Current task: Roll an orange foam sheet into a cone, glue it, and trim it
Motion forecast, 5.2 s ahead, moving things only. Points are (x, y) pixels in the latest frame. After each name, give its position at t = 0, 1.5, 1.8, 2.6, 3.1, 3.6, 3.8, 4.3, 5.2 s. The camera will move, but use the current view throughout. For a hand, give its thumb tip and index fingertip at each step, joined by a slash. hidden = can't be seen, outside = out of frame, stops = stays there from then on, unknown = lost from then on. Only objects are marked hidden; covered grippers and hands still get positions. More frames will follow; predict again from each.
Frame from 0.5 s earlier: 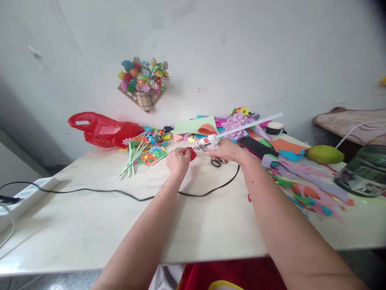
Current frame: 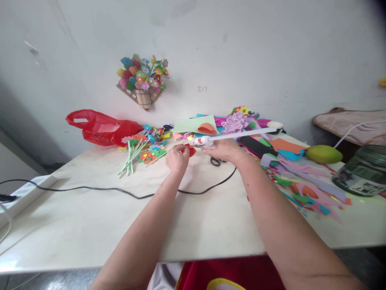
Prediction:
white hot glue gun: (204, 142) (194, 149) (190, 158) (187, 163) stops
orange foam sheet: (191, 151) hidden (171, 145) (189, 147) (187, 146) stops
right hand: (205, 150)/(206, 145) (203, 157)/(197, 147) (199, 163)/(193, 157) (192, 155)/(190, 143) (190, 157)/(188, 147) (187, 161)/(184, 151) (187, 161)/(184, 152) (187, 161)/(184, 152) (184, 161)/(184, 157)

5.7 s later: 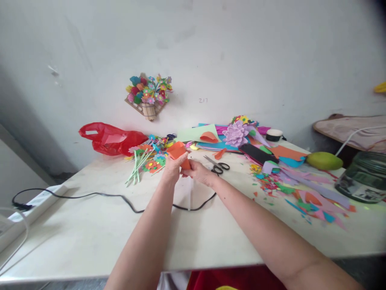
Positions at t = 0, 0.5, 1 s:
left hand: (187, 154)/(186, 151) (177, 150)/(181, 151) (164, 149)/(179, 153)

